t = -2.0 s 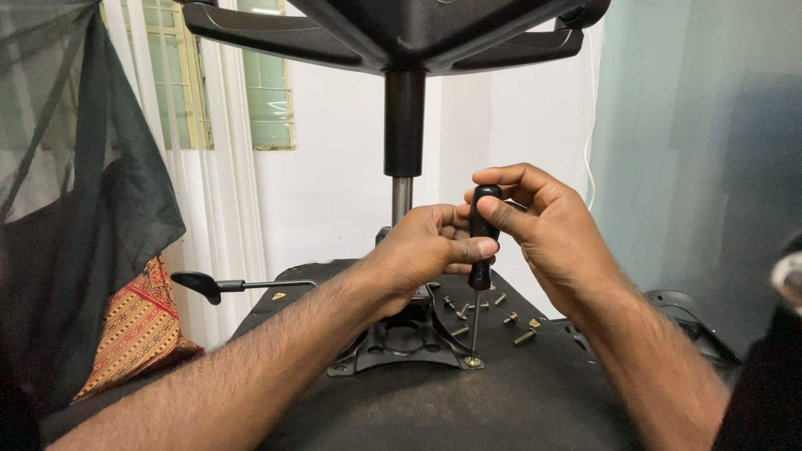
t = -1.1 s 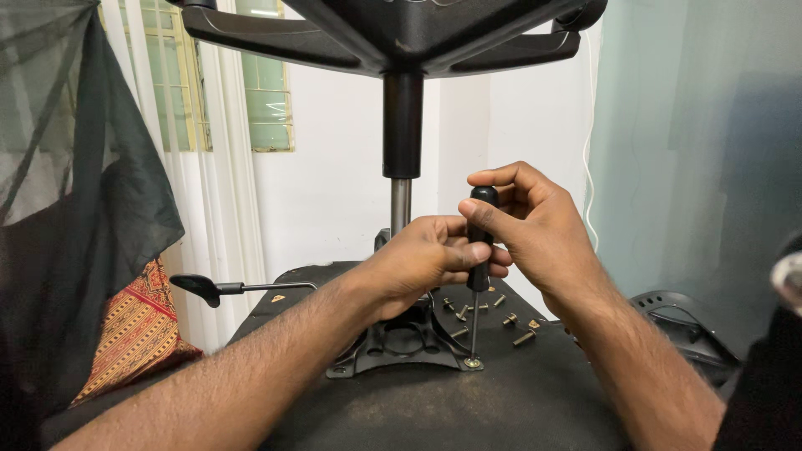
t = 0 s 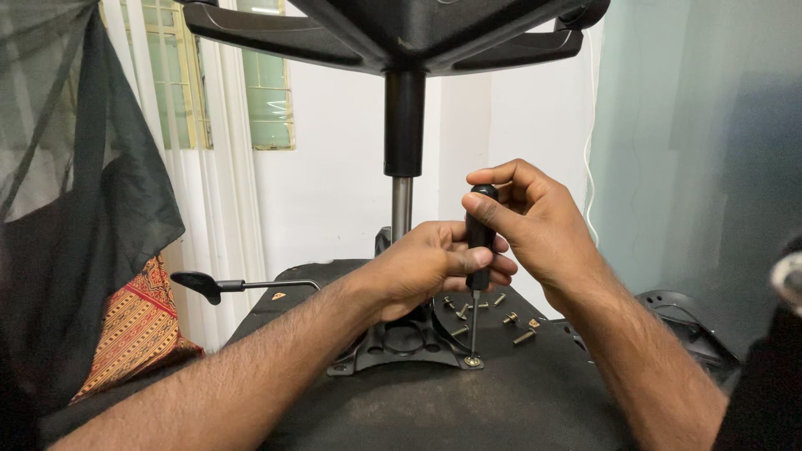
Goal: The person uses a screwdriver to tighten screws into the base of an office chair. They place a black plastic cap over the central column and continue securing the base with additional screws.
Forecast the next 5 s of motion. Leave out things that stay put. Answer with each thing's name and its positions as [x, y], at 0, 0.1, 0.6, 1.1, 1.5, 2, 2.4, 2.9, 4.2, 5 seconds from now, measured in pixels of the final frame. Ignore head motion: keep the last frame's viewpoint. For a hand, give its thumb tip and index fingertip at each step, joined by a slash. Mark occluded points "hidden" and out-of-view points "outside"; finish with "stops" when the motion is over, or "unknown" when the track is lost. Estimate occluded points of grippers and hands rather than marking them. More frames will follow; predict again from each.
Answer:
left hand: [489, 249]/[502, 253] [488, 253]/[498, 256] [498, 263]/[483, 255] [480, 239]/[494, 239] [487, 247]/[479, 243] [489, 235]/[481, 232] [482, 234]/[484, 225] [490, 239]/[471, 231] [486, 235]/[478, 233] [486, 242]/[475, 226]
right hand: [472, 201]/[471, 189] [471, 199]/[470, 189] [493, 191]/[473, 183] [496, 185]/[477, 180] [476, 194]/[475, 184] [474, 195]/[467, 176] [491, 187]/[473, 172] [470, 201]/[470, 175] [490, 196]/[487, 172] [472, 202]/[477, 174]

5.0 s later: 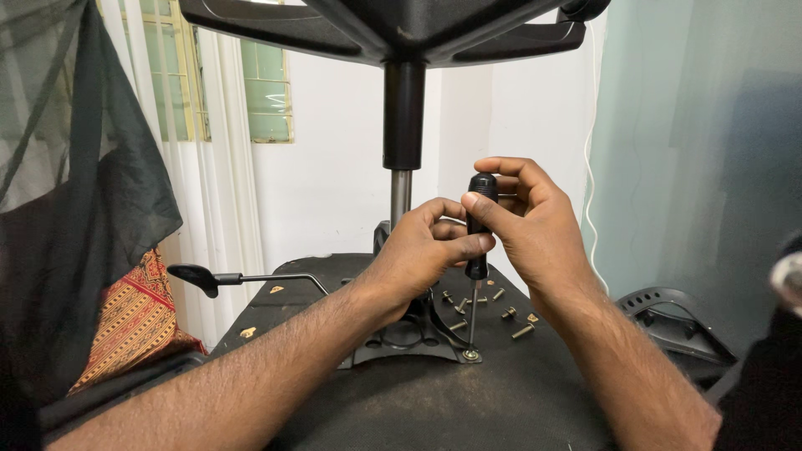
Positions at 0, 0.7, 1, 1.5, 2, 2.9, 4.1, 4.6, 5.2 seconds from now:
right hand: [472, 198]/[477, 170] [482, 195]/[484, 167] [480, 192]/[483, 166] [474, 198]/[477, 168] [474, 198]/[477, 170] [473, 200]/[479, 172] [492, 189]/[478, 168] [488, 192]/[480, 172] [476, 194]/[479, 168]

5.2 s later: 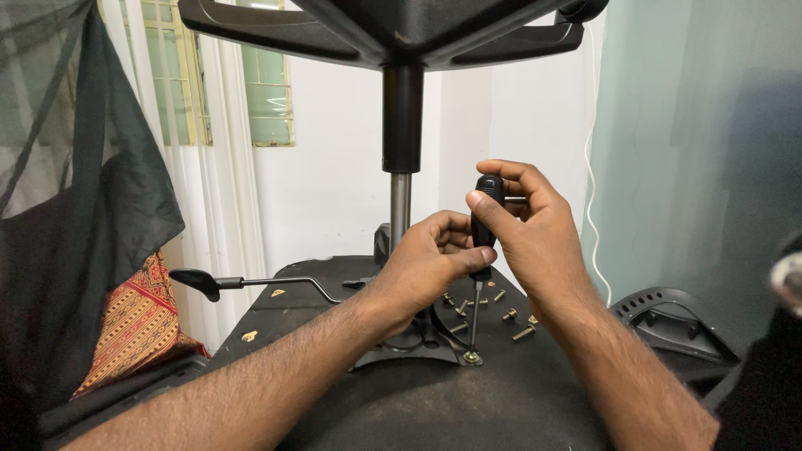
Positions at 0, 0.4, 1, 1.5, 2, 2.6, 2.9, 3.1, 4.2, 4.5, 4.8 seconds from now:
left hand: [490, 250]/[482, 235] [480, 242]/[479, 227] [486, 243]/[483, 232] [491, 251]/[483, 237] [489, 250]/[482, 232] [485, 247]/[481, 235] [488, 251]/[478, 237] [485, 247]/[480, 236] [486, 241]/[477, 229] [492, 244]/[479, 232] [478, 232]/[468, 209]
right hand: [476, 197]/[480, 171] [494, 192]/[480, 170] [494, 192]/[489, 173] [479, 201]/[490, 177] [485, 197]/[499, 172] [496, 201]/[501, 181] [483, 203]/[497, 178] [493, 200]/[496, 180] [484, 194]/[498, 169] [474, 202]/[493, 170] [488, 197]/[489, 169]

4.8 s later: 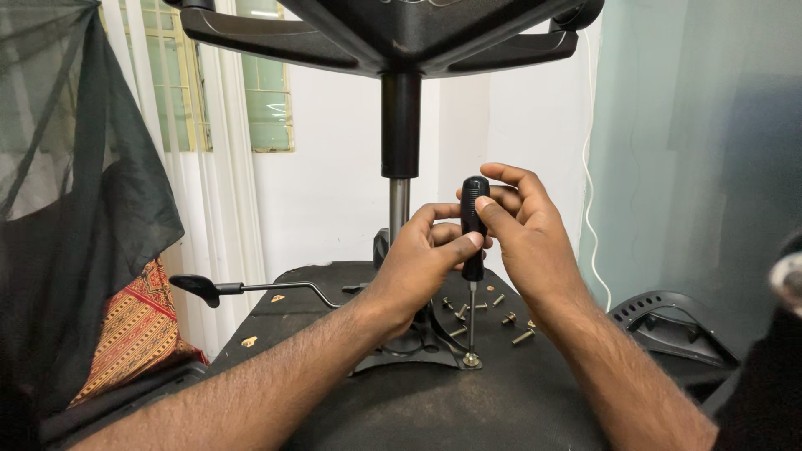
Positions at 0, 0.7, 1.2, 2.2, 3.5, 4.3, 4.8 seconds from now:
left hand: [475, 235]/[465, 213] [481, 232]/[464, 213] [478, 226]/[458, 204] [472, 238]/[457, 194] stops
right hand: [485, 201]/[486, 173] [466, 203]/[468, 177] [466, 193]/[473, 177] [459, 203]/[468, 176] [485, 190]/[472, 170] [490, 192]/[474, 172] [469, 195]/[477, 176]

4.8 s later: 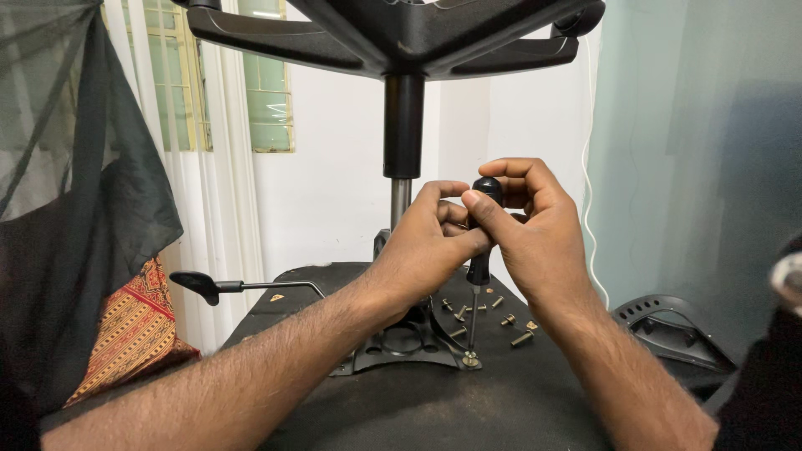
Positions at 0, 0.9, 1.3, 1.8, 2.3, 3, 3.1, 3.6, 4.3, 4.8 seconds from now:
right hand: [473, 195]/[482, 177] [483, 193]/[481, 177] [474, 194]/[484, 171] [490, 190]/[478, 174] [475, 196]/[482, 175] [476, 198]/[481, 178] [487, 195]/[481, 174] [470, 197]/[484, 169] [473, 198]/[488, 170] [493, 191]/[484, 173]

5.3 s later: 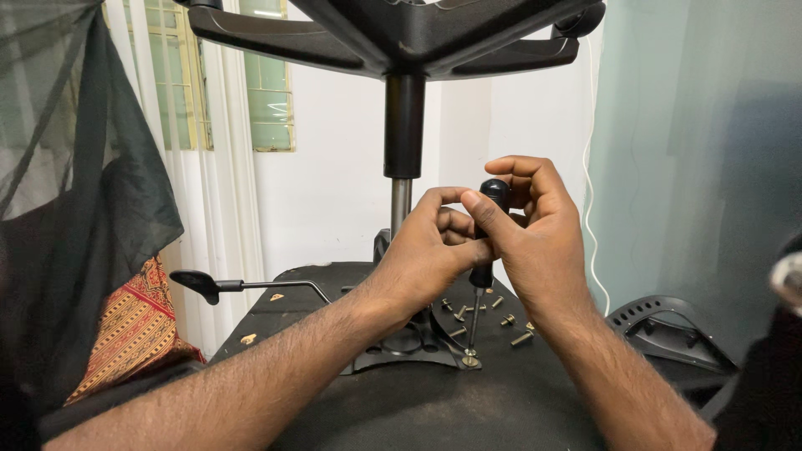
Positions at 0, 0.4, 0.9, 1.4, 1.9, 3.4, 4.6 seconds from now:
left hand: [494, 245]/[466, 201] [481, 234]/[461, 199] [496, 239]/[465, 201] [483, 236]/[465, 201] [491, 243]/[465, 205] [495, 241]/[464, 205] [480, 232]/[464, 204]
right hand: [473, 197]/[488, 171] [493, 185]/[482, 169] [475, 198]/[489, 175] [503, 185]/[487, 169] [476, 200]/[484, 179] [479, 199]/[493, 171] [499, 190]/[493, 167]

